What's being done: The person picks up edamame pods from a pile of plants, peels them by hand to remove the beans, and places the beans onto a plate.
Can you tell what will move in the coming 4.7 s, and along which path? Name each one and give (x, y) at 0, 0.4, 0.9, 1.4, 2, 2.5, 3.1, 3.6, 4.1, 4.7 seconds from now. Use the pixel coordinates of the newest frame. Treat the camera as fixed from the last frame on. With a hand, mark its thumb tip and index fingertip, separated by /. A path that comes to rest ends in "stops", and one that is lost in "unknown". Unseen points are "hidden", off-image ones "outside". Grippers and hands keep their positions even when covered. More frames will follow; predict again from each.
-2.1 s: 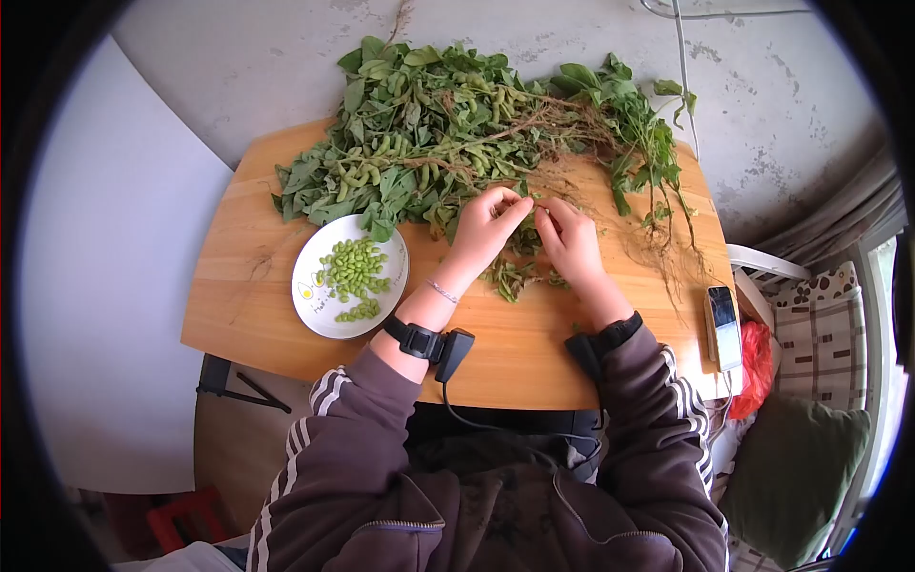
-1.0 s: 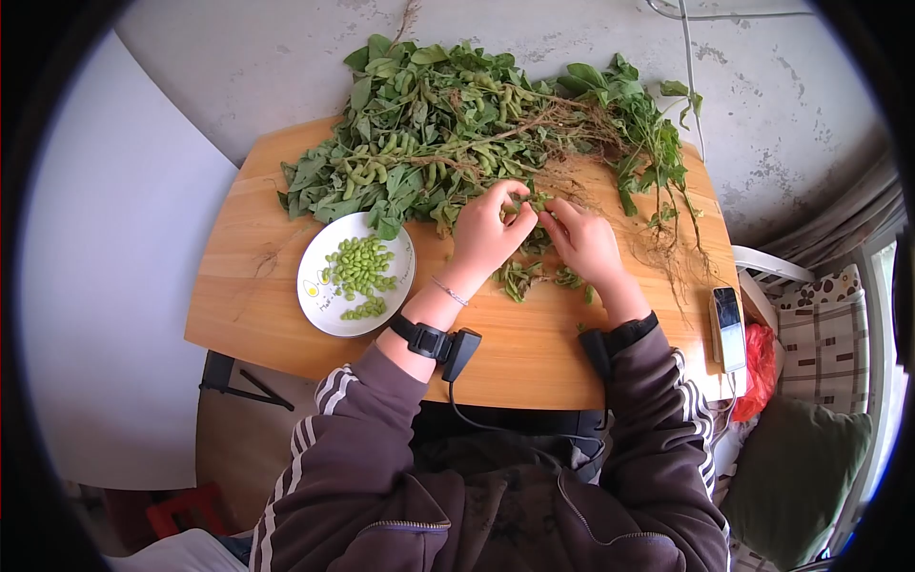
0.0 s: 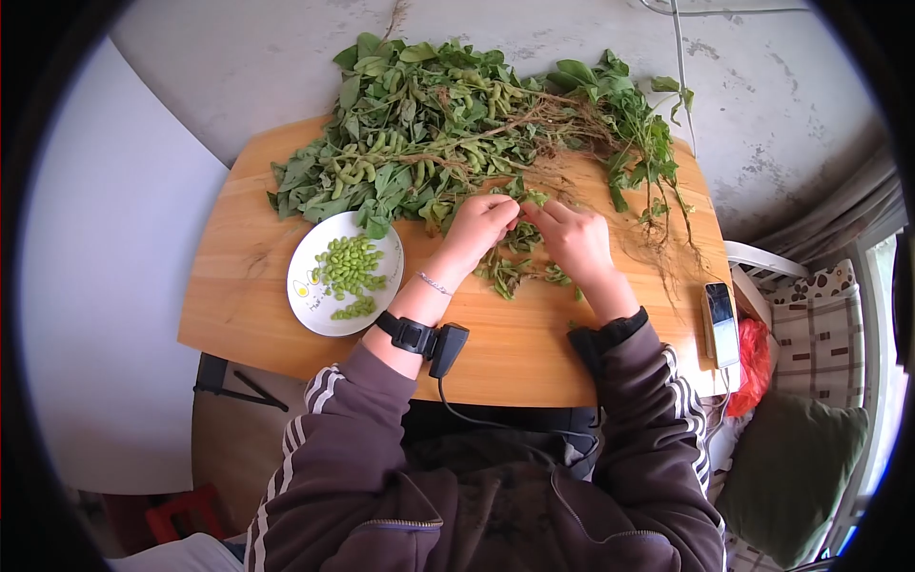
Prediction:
green edamame pod: (520, 209) (522, 209) (556, 183) (529, 197) (529, 197) (523, 211) (530, 207) (530, 210) (529, 211) (536, 196)
left hand: (516, 204)/(512, 226) (514, 205)/(512, 222) (518, 206)/(522, 218) (524, 203)/(522, 195) (525, 206)/(521, 197) (525, 219)/(512, 214) (529, 214)/(518, 207) (527, 220)/(517, 215) (529, 220)/(517, 215) (531, 206)/(525, 193)
right hand: (546, 222)/(528, 207) (532, 213)/(533, 201) (552, 189)/(555, 186) (534, 207)/(537, 197) (535, 207)/(540, 201) (528, 211)/(533, 218) (534, 208)/(537, 212) (535, 209)/(538, 214) (533, 212)/(537, 218) (552, 195)/(546, 199)

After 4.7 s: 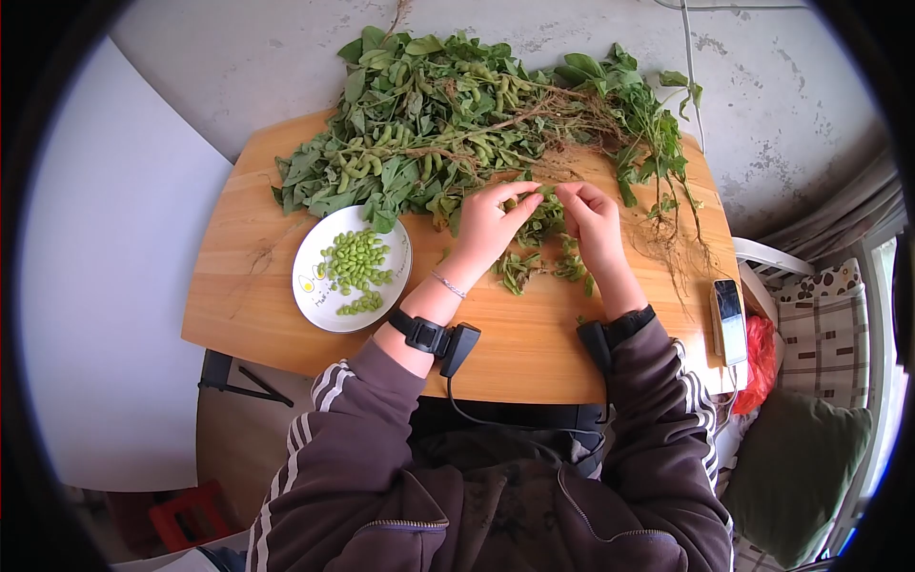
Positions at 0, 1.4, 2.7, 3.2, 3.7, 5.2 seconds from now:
left hand: (540, 200)/(535, 187) (546, 209)/(532, 198) (548, 221)/(534, 213) (541, 209)/(526, 204) (544, 214)/(529, 208) (545, 210)/(540, 199)
right hand: (562, 189)/(556, 193) (550, 192)/(548, 195) (553, 204)/(559, 211) (549, 197)/(548, 200) (555, 201)/(559, 208) (556, 203)/(566, 211)

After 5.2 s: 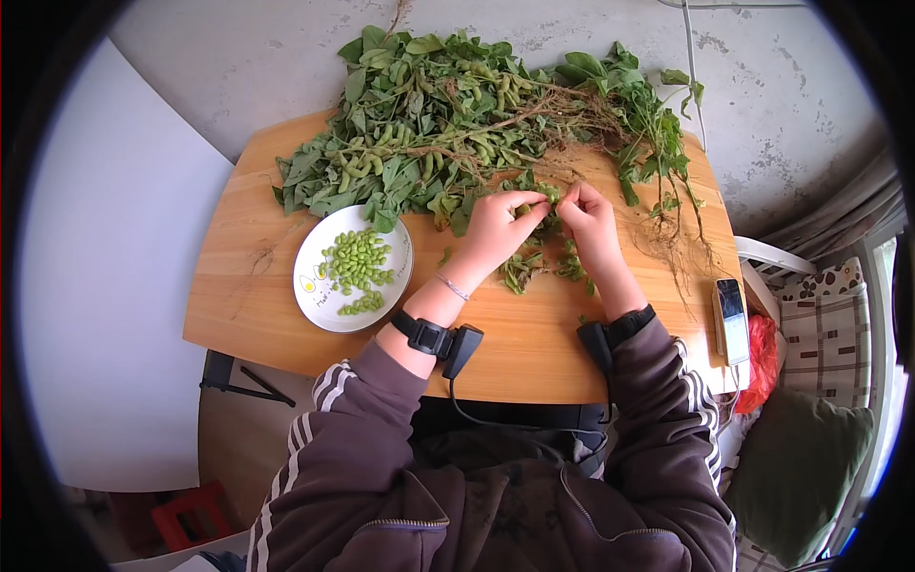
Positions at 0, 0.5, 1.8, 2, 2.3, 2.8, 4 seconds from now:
green edamame pod: (552, 196) (551, 195) (538, 193) (541, 191) (542, 193) (529, 193) (547, 193)
left hand: (546, 209)/(542, 198) (544, 203)/(543, 199) (534, 197)/(531, 194) (536, 198)/(534, 193) (534, 199)/(531, 196) (524, 194)/(527, 193) (546, 208)/(542, 206)
right hand: (558, 202)/(568, 210) (560, 197)/(570, 208) (543, 202)/(542, 186) (549, 195)/(543, 184) (564, 188)/(549, 184) (569, 190)/(560, 196) (551, 197)/(555, 203)

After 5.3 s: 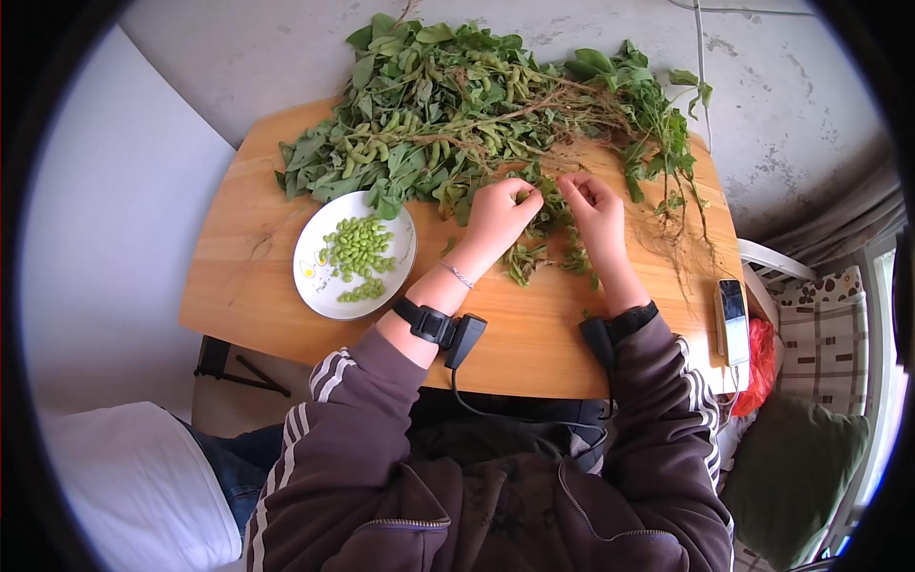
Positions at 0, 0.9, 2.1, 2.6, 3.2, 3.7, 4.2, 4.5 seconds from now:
green edamame pod: hidden (528, 202) (538, 188) (534, 175) (547, 178) (547, 183) (548, 187) (541, 190)
left hand: (538, 195)/(533, 195) (524, 162)/(554, 194) (540, 181)/(528, 193) (536, 172)/(536, 182) (542, 182)/(544, 182) (541, 188)/(543, 188) (541, 190)/(542, 192) (536, 190)/(533, 195)
right hand: (564, 181)/(565, 185) (550, 187)/(543, 196) (542, 205)/(554, 200) (558, 184)/(562, 179) (552, 192)/(555, 177) (556, 196)/(556, 185) (556, 198)/(555, 188) (547, 202)/(551, 192)

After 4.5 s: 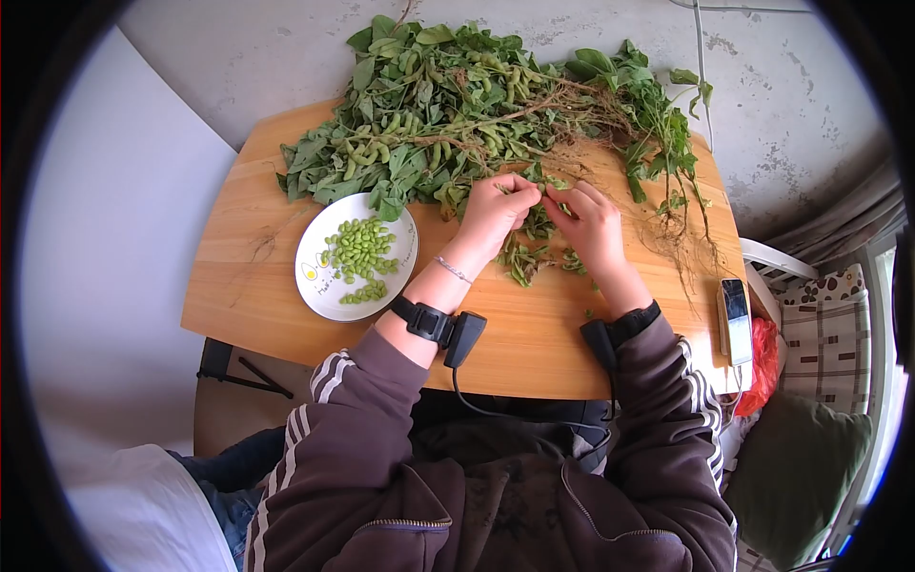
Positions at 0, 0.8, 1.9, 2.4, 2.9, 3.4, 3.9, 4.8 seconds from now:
left hand: (537, 191)/(534, 195) (538, 188)/(537, 188) (536, 192)/(528, 193) (536, 196)/(527, 196) (537, 196)/(531, 199) (535, 191)/(527, 196) (523, 174)/(525, 179) (539, 189)/(539, 179)
right hand: (549, 202)/(552, 192) (549, 197)/(557, 192) (545, 200)/(546, 188) (545, 197)/(545, 188) (544, 203)/(552, 195) (555, 185)/(550, 188) (560, 184)/(556, 190) (552, 193)/(557, 185)

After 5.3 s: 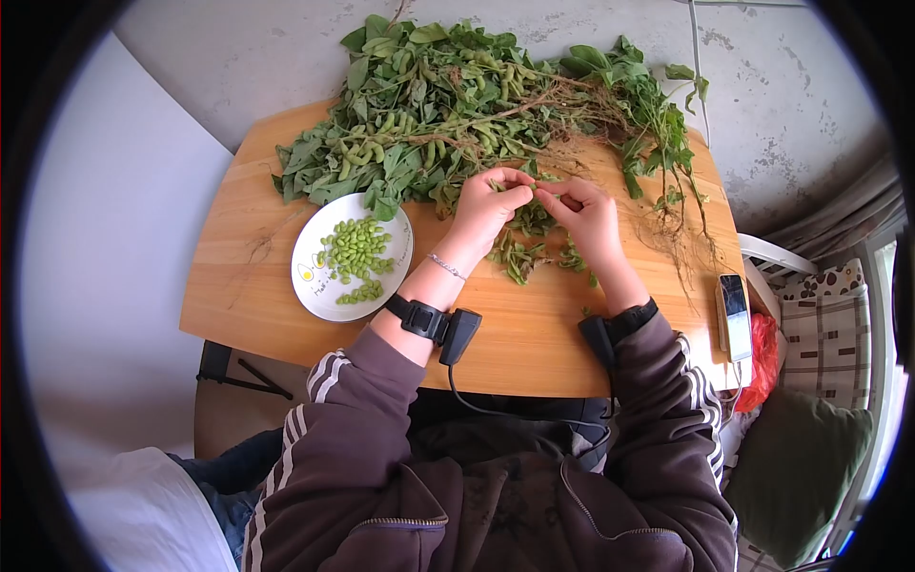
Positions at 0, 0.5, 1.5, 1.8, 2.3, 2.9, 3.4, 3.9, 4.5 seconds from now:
green edamame pod: (535, 186) (539, 177) (535, 190) (553, 173) (548, 182) (543, 180) (540, 171) (541, 178) (545, 180)
left hand: (530, 189)/(529, 183) (530, 185)/(535, 177) (506, 161)/(506, 157) (533, 179)/(531, 172) (542, 191)/(541, 179) (532, 175)/(535, 178) (523, 168)/(529, 169) (531, 176)/(533, 178) (532, 179)/(539, 184)
right hand: (540, 197)/(543, 188) (569, 178)/(564, 186) (539, 198)/(539, 209) (554, 188)/(561, 190) (550, 196)/(554, 190) (555, 186)/(555, 188) (578, 179)/(578, 179) (550, 188)/(555, 184) (557, 184)/(554, 189)

